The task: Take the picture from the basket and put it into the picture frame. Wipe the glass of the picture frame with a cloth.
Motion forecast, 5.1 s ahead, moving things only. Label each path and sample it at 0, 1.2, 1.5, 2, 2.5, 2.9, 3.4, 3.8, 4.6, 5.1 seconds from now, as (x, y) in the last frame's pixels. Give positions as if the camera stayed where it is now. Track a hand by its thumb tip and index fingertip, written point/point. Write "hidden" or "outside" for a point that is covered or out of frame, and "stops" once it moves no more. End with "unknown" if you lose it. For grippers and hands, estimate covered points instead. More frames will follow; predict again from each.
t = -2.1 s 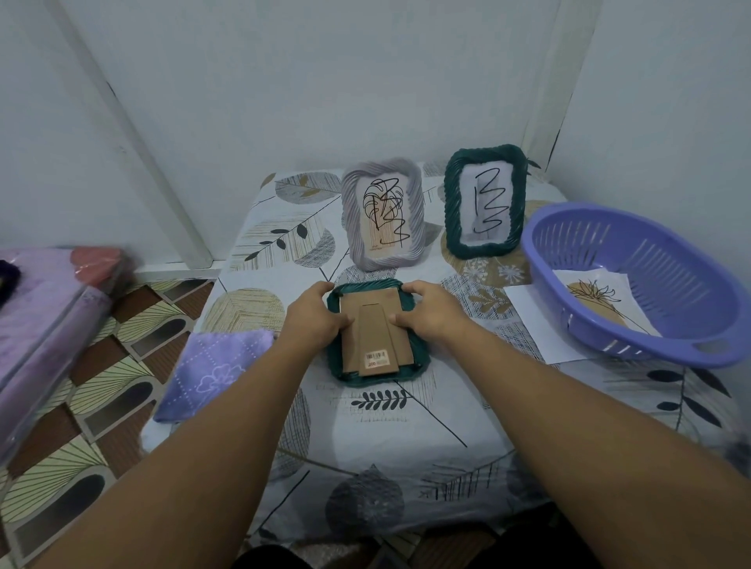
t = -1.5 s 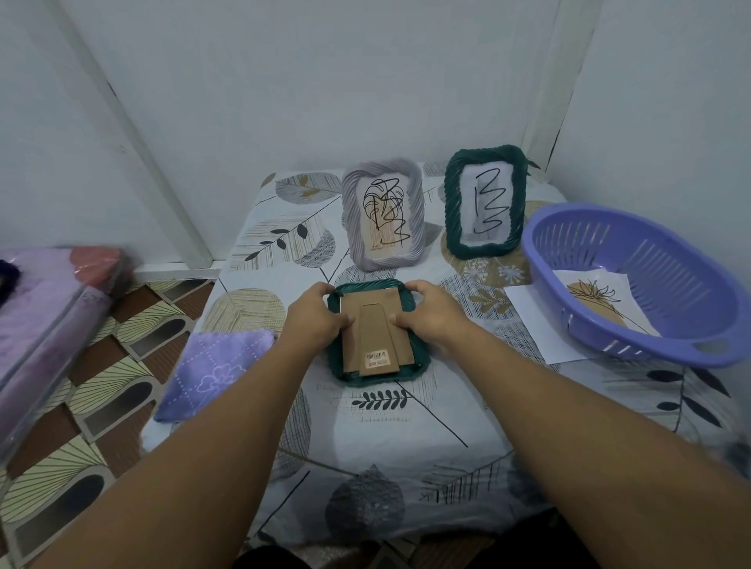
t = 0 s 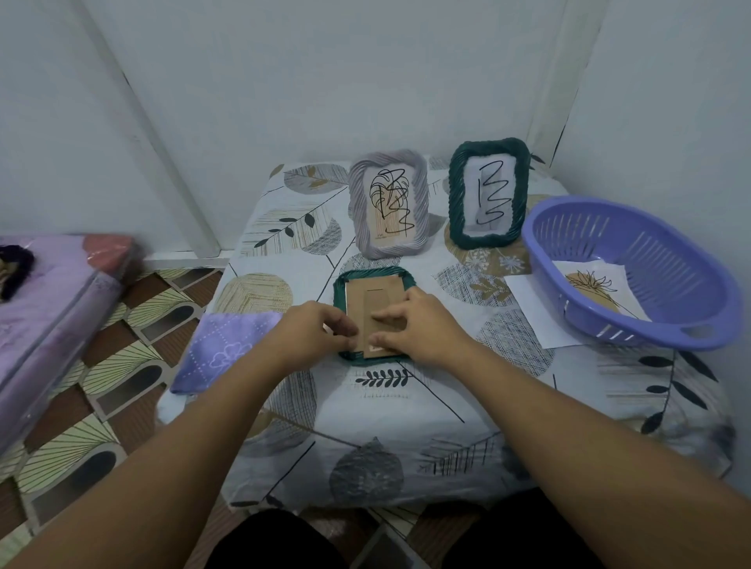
green picture frame: (375, 316) (375, 315) (376, 315) (379, 315) (378, 315) (378, 314) (380, 315) (383, 306) (401, 278) (384, 305)
left hand: (357, 344)/(357, 335) (350, 349)/(351, 352) (349, 337)/(353, 340) (379, 335)/(376, 320) (376, 336)/(375, 325) (376, 334)/(375, 324) (351, 318)/(332, 309) (342, 315)/(344, 305) (417, 294)/(415, 269) (345, 300)/(346, 312)
right hand: (367, 339)/(371, 311) (366, 341)/(372, 312) (367, 341)/(373, 312) (400, 326)/(394, 318) (409, 349)/(412, 336) (410, 346)/(413, 337) (404, 312)/(407, 316) (397, 302)/(407, 325) (408, 250)/(394, 250) (412, 280)/(405, 282)

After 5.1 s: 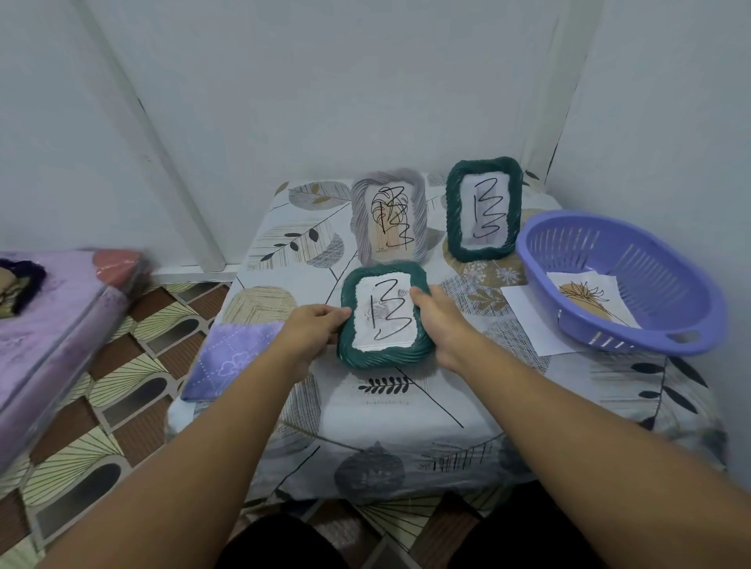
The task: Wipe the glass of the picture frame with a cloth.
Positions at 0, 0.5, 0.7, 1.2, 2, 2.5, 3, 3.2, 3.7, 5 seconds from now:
green picture frame: (385, 314) (379, 338) stops
purple cloth: (230, 359) (230, 359) (230, 359) (242, 362) (261, 354) (261, 359) (256, 354) (253, 348) (249, 321) (421, 288)
left hand: (348, 311)/(349, 321) (348, 326)/(335, 330) (307, 319)/(300, 321) (233, 351)/(209, 356) (288, 353)/(272, 364) (270, 332)/(276, 344) (236, 312)/(240, 311) (230, 293)/(238, 293) (199, 221)/(198, 227) (335, 311)/(323, 321)
right hand: (412, 290)/(405, 293) (396, 319)/(417, 319) (389, 309)/(405, 294) (298, 335)/(302, 324) (298, 335)/(311, 318) (293, 329)/(295, 333) (290, 340)/(302, 330) (276, 318)/(276, 308) (261, 270)/(273, 294) (429, 227)/(414, 247)

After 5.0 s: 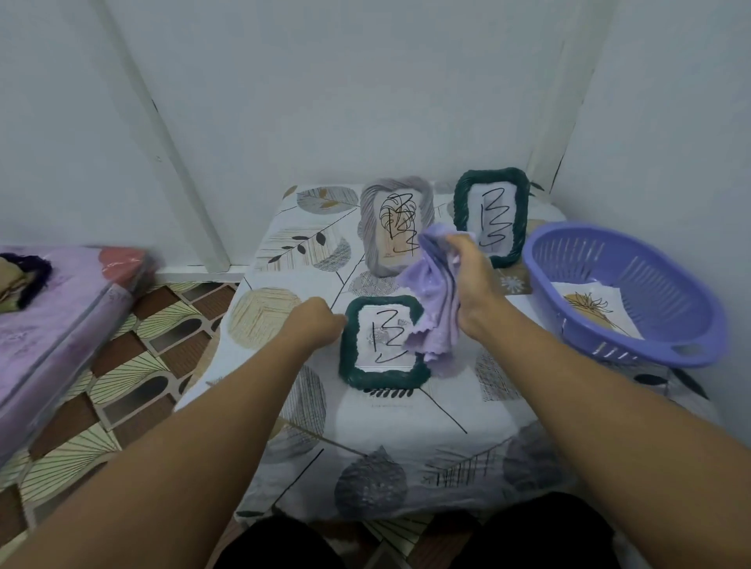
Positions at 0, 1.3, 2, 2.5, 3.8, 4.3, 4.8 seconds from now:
green picture frame: (385, 343) (384, 327) (377, 318) stops
purple cloth: (432, 293) (425, 293) (394, 290) (397, 310) (386, 304) (386, 304) (382, 313)
left hand: (342, 314)/(330, 324) (358, 314)/(359, 309) (351, 310)/(358, 296) (350, 310)/(358, 295) (354, 301)/(360, 290) stops
right hand: (439, 234)/(423, 253) (420, 294)/(428, 327) (394, 303)/(389, 313) (387, 282)/(400, 299) (382, 299)/(380, 294) (372, 310)/(372, 297) (372, 309)/(368, 293)

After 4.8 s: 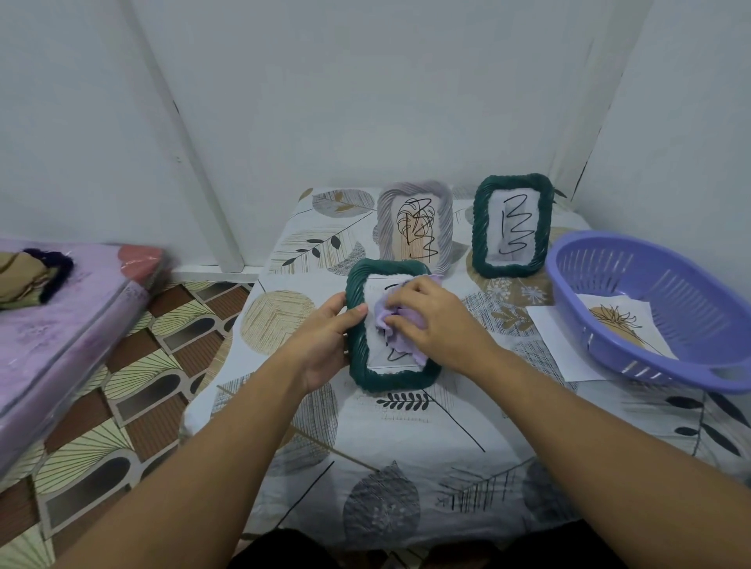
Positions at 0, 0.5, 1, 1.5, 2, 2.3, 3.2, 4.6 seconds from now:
right hand: (388, 318)/(383, 301) (393, 314)/(391, 309) (395, 303)/(389, 298) (390, 307)/(387, 303) (388, 322)/(387, 317) (388, 315)/(386, 314) (390, 324)/(389, 321) (389, 330)/(392, 326)

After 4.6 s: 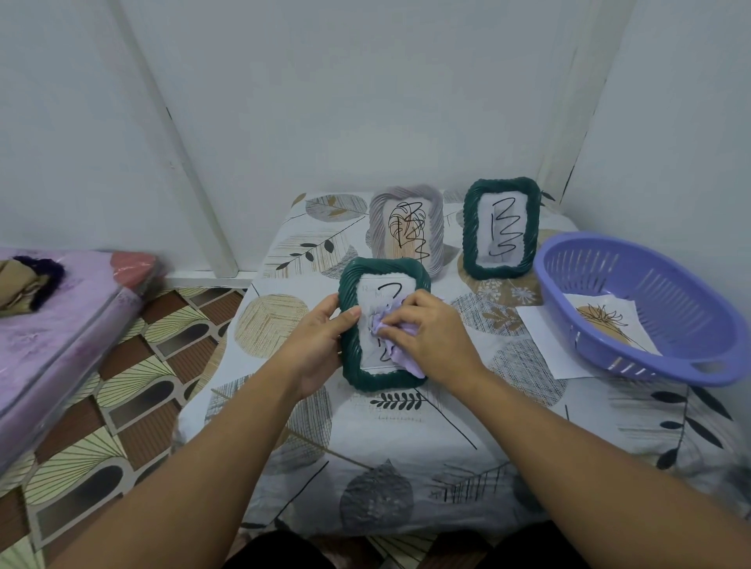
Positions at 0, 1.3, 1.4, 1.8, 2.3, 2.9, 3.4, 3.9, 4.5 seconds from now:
green picture frame: (384, 324) (382, 325) (381, 325) (381, 323) (380, 321) (376, 296) (383, 311) stops
purple cloth: (394, 334) (390, 339) (389, 340) (392, 340) (396, 331) (391, 297) (401, 298) (393, 302) (392, 301)
left hand: (361, 310)/(369, 296) (358, 314)/(365, 299) (356, 314)/(365, 299) (357, 314)/(365, 299) (358, 318)/(359, 300) (355, 295)/(355, 275) (360, 310)/(362, 289) stops
right hand: (381, 331)/(384, 327) (376, 341)/(382, 338) (374, 345)/(381, 342) (376, 340)/(382, 336) (379, 321)/(383, 318) (380, 285)/(382, 279) (390, 277)/(394, 270) (383, 276)/(387, 274) (381, 274)/(384, 274)

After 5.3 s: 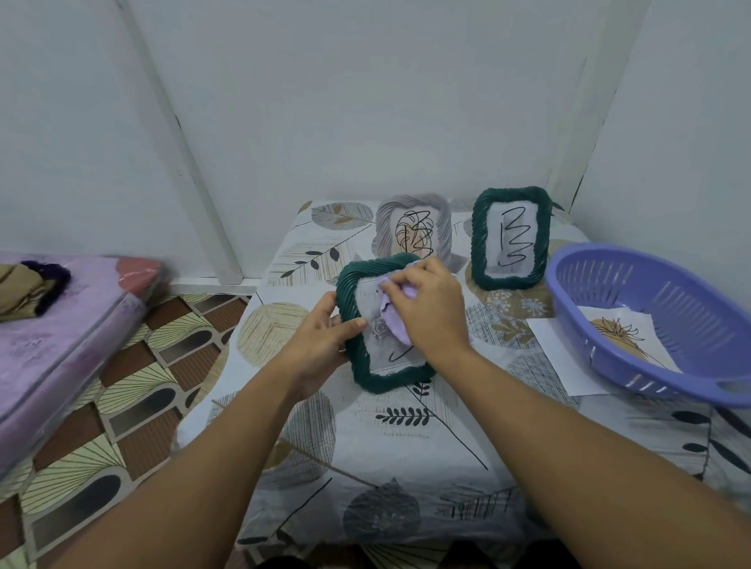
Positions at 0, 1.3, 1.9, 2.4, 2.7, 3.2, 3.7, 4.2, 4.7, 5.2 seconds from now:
purple cloth: (397, 312) (415, 303) (409, 319) (412, 312) (410, 319) (409, 325) (404, 334) (417, 323) (417, 322) (418, 335)
right hand: (385, 282)/(390, 282) (409, 270)/(413, 271) (397, 299)/(401, 297) (402, 282)/(407, 281) (399, 296)/(404, 294) (398, 298)/(403, 295) (390, 313)/(395, 310) (405, 301)/(409, 299) (405, 297)/(410, 296) (407, 310)/(411, 311)

